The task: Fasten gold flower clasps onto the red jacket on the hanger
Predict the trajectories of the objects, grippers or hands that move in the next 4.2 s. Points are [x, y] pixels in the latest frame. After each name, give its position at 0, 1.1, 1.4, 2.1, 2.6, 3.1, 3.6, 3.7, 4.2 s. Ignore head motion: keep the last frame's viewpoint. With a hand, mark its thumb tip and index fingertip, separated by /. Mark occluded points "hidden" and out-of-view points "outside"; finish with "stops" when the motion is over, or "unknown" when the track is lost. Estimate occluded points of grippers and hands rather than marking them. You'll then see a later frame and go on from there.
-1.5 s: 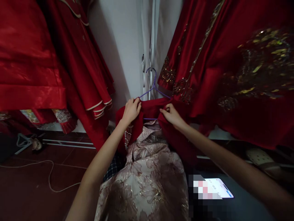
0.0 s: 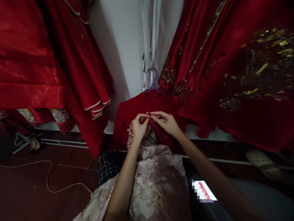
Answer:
gold flower clasp with tassels: [130, 130] [130, 130] [130, 130] [130, 130] [130, 130] [135, 126] [134, 125] [134, 126] [132, 126]
left hand: [148, 119]/[148, 116] [151, 119]/[151, 119] [153, 125]/[154, 119] [150, 137]/[149, 126] [148, 137]/[148, 130] [139, 131]/[131, 125] [135, 128]/[134, 123] stops
right hand: [154, 119]/[151, 114] [154, 118]/[151, 110] [154, 122]/[155, 110] [158, 138]/[159, 134] [142, 129]/[143, 128] [141, 132]/[144, 129] [140, 128]/[141, 123] [140, 127]/[140, 123] [138, 125]/[139, 123]

